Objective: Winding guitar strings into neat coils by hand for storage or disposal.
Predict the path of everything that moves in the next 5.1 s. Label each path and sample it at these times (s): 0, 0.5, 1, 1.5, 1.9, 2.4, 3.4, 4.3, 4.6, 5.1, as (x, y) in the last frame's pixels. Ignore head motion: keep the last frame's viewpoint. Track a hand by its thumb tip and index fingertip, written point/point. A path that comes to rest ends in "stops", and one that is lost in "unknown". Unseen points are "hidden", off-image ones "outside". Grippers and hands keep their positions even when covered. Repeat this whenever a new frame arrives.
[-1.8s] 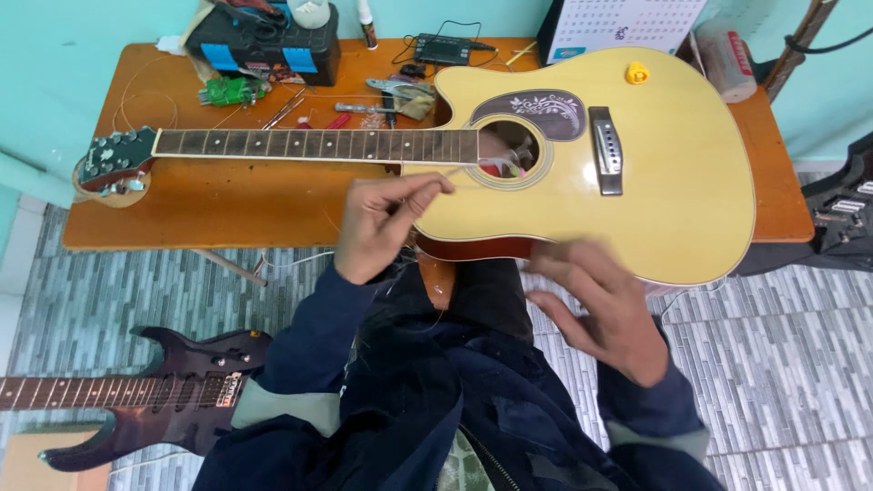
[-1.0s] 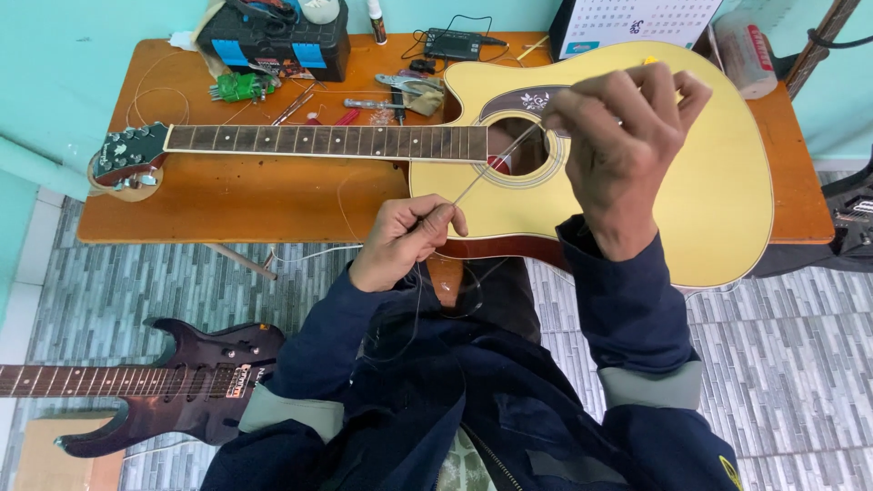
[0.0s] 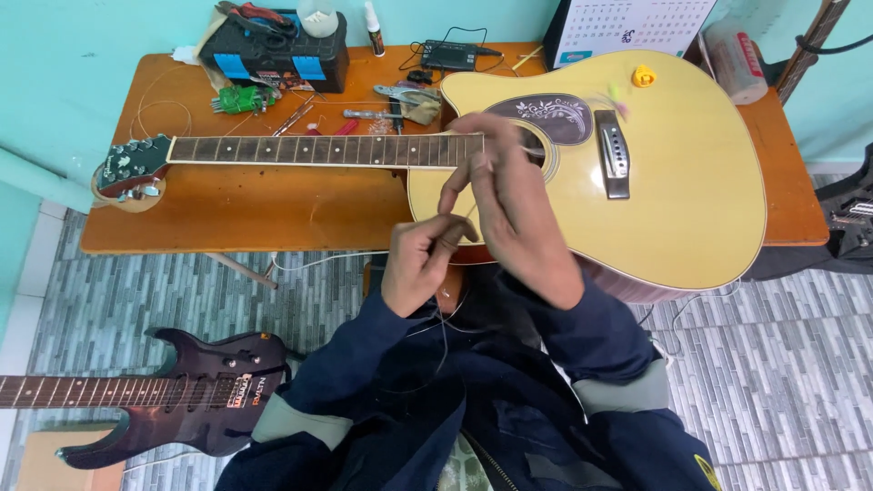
bundle of guitar strings: (467, 215) (477, 215) (482, 186) (449, 195) (392, 196) (279, 182) (425, 225) (445, 244) stops
left hand: (464, 220)/(477, 238) (470, 236)/(477, 258) (469, 281)/(481, 245) (422, 202)/(420, 175) (327, 149)/(355, 160) (189, 140)/(220, 146) (407, 185)/(410, 194) (444, 215)/(447, 224) (432, 204)/(445, 214) (431, 196)/(446, 209)
right hand: (478, 158)/(452, 126) (498, 100)/(483, 113) (448, 139)/(436, 171) (415, 208)/(420, 234) (410, 215)/(381, 208) (482, 250)/(466, 275) (478, 255)/(479, 223) (473, 211)/(457, 169) (475, 223)/(459, 171) (465, 228)/(453, 194)

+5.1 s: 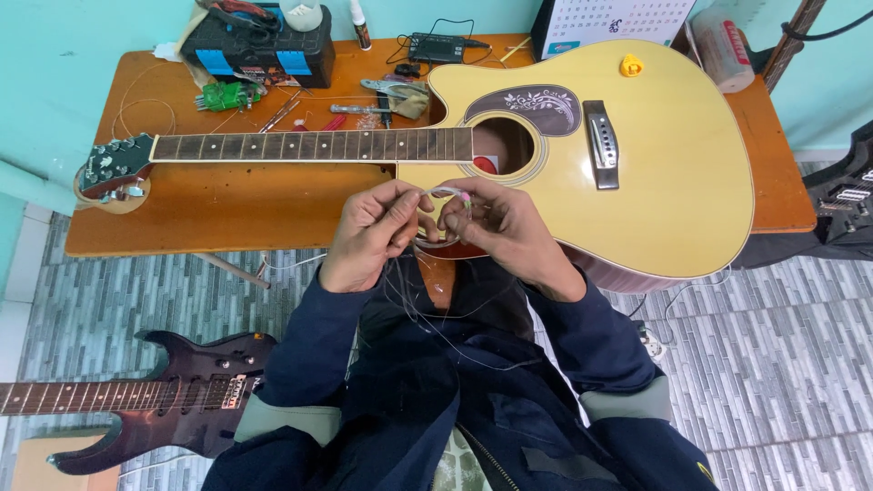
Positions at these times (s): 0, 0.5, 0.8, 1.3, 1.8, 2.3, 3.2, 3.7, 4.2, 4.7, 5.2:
bundle of guitar strings: (434, 243) (437, 255) (437, 261) (440, 269) (439, 271) (441, 277) (446, 272) (451, 274) (446, 269) stops
left hand: (418, 190)/(433, 203) (427, 207)/(438, 221) (438, 219)/(446, 233) (439, 227)/(449, 245) (441, 224)/(447, 250) (441, 235)/(441, 266) (438, 225)/(444, 255) (446, 250)/(452, 270) (438, 230)/(452, 249) (426, 218)/(437, 240) (423, 219)/(433, 241)
right hand: (452, 222)/(440, 188) (470, 202)/(457, 191) (469, 210)/(464, 195) (459, 243)/(442, 226) (478, 238)/(454, 226) (472, 258)/(452, 239) (467, 250)/(482, 240) (488, 232)/(507, 234) (481, 235)/(526, 235) (518, 197)/(528, 222) (512, 190)/(514, 222)

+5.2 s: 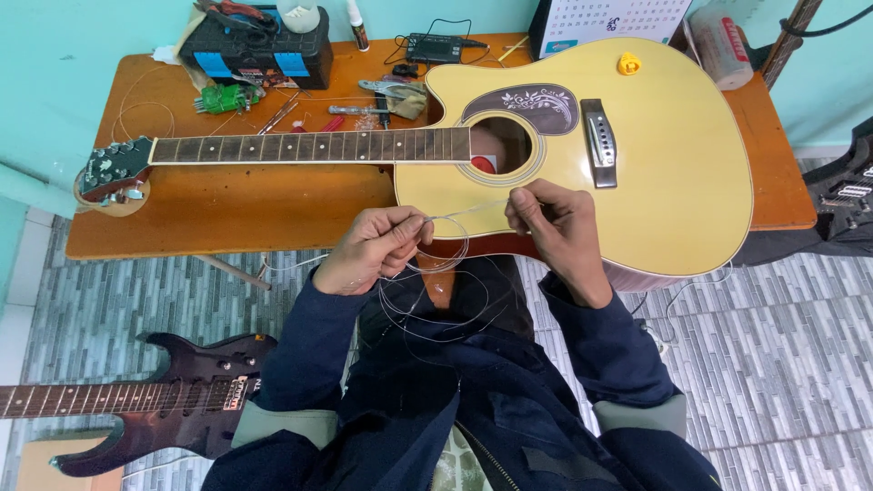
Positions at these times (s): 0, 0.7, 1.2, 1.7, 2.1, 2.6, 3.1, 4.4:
bundle of guitar strings: (436, 266) (443, 262) (446, 270) (450, 267) (448, 267) (459, 266) (455, 266) (409, 218)
left hand: (419, 218)/(430, 240) (425, 220)/(440, 242) (426, 227)/(436, 250) (431, 224)/(442, 247) (430, 220)/(441, 244) (445, 229)/(458, 251) (441, 224)/(453, 249) (393, 182)/(401, 209)
right hand: (508, 189)/(510, 220) (527, 232)/(479, 207) (513, 200)/(519, 195) (530, 180)/(535, 228) (497, 237)/(517, 239) (492, 228)/(461, 225) (487, 235)/(481, 221) (436, 278)/(422, 267)

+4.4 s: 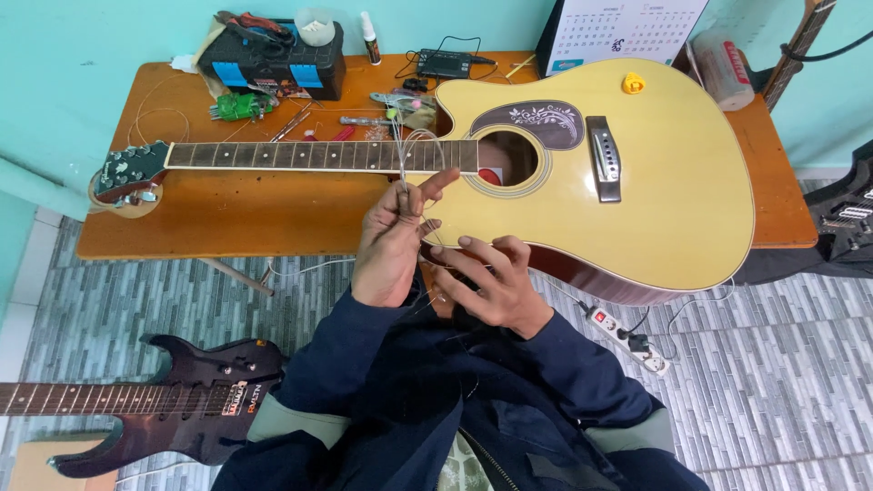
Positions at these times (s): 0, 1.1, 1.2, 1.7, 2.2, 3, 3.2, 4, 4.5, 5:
bundle of guitar strings: (420, 225) (446, 233) (447, 220) (467, 227) (420, 230) (468, 260) (467, 271) (462, 266) (457, 254) (466, 265)
left hand: (407, 190)/(413, 216) (427, 195)/(436, 226) (421, 190)/(432, 221) (442, 203)/(444, 235) (384, 171)/(387, 180) (451, 225)/(453, 254) (460, 234)/(462, 263) (443, 223)/(448, 249) (433, 216)/(443, 240) (449, 238)/(457, 264)
right hand: (445, 285)/(431, 274) (434, 293)/(417, 289) (433, 290)/(422, 288) (493, 219)/(514, 192) (599, 371)/(566, 353) (546, 270)/(555, 227) (488, 272)/(494, 206) (523, 260)/(501, 186) (542, 232)/(525, 177) (516, 222)/(511, 233)

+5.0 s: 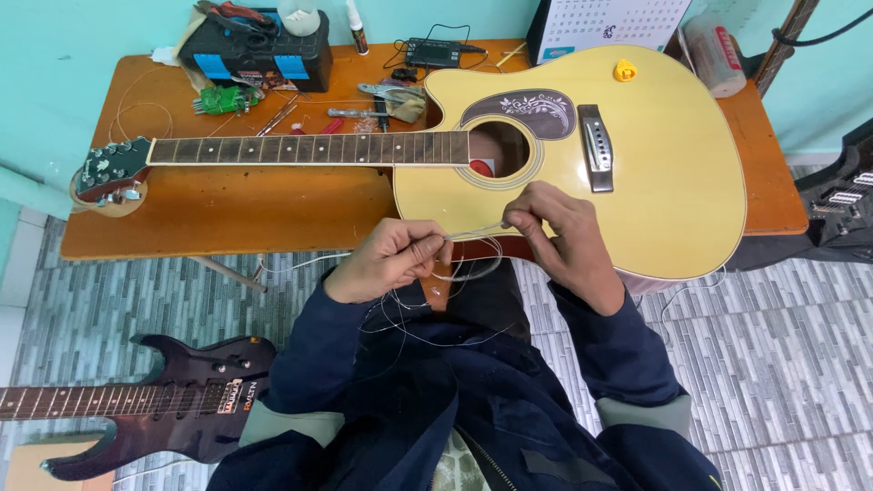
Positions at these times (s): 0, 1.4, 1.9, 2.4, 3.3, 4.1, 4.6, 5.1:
bundle of guitar strings: (457, 259) (461, 268) (454, 265) (456, 265) (469, 270) (468, 271) (454, 251) (471, 240)
left hand: (439, 232)/(448, 258) (445, 237)/(445, 264) (443, 227)/(448, 253) (446, 226)/(474, 240) (448, 232)/(477, 236) (453, 242)/(475, 251) (437, 220)/(459, 225) (449, 227)/(476, 232)
right hand: (507, 214)/(502, 225) (527, 201)/(544, 240) (501, 225)/(517, 178) (474, 277)/(489, 270) (531, 233)/(508, 194) (552, 210)/(557, 239) (520, 230)/(548, 190) (491, 212)/(507, 211)

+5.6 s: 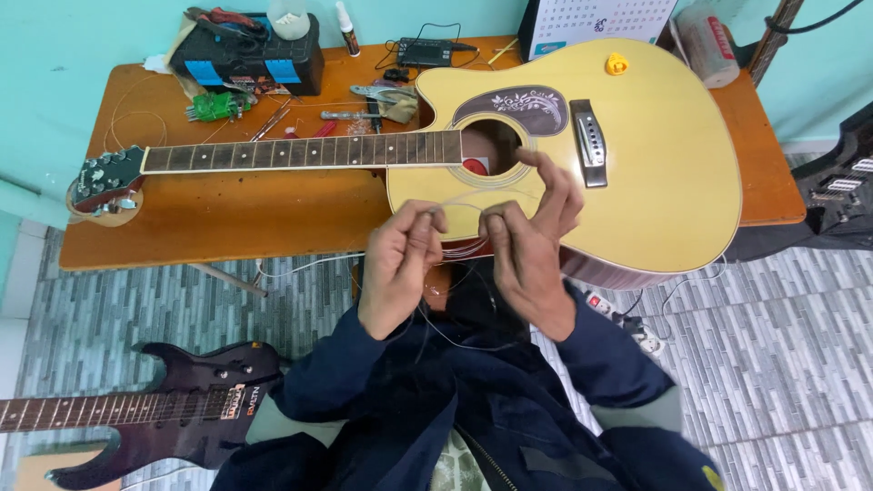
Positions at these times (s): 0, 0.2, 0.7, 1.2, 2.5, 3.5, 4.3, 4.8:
bundle of guitar strings: (461, 245) (466, 242) (470, 247) (460, 243) (469, 249) (466, 250) (439, 236) (427, 236)
left hand: (429, 218)/(452, 232) (433, 215)/(455, 229) (457, 236)/(452, 251) (447, 232)/(431, 238) (453, 235)/(472, 240) (450, 230)/(467, 238) (418, 205)/(436, 217) (412, 204)/(423, 215)
right hand: (492, 216)/(493, 228) (507, 213)/(491, 231) (499, 222)/(497, 236) (491, 239)/(478, 248) (493, 207)/(498, 204) (471, 237)/(468, 206) (447, 331)/(436, 329) (443, 395)/(448, 369)

